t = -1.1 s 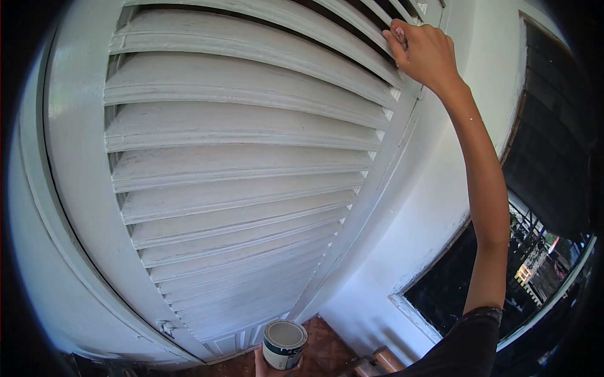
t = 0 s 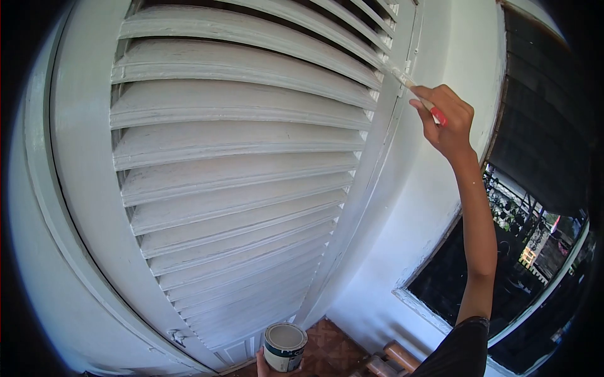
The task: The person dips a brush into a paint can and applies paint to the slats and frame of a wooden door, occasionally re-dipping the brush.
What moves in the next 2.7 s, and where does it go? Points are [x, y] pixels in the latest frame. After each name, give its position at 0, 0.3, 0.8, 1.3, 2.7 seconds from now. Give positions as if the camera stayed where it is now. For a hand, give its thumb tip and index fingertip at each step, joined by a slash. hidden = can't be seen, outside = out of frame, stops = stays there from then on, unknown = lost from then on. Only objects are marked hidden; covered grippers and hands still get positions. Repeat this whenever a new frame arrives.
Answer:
paintbrush with red-tipped handle: [415, 90] [431, 79] [394, 110] [381, 75] [405, 106]
left hand: [261, 348]/[283, 344] [262, 348]/[286, 342] [270, 349]/[293, 341] [271, 347]/[292, 338] [273, 346]/[298, 337]
right hand: [414, 99]/[416, 92] [434, 76]/[429, 76] [389, 119]/[395, 113] [371, 78]/[383, 78] [422, 97]/[411, 100]

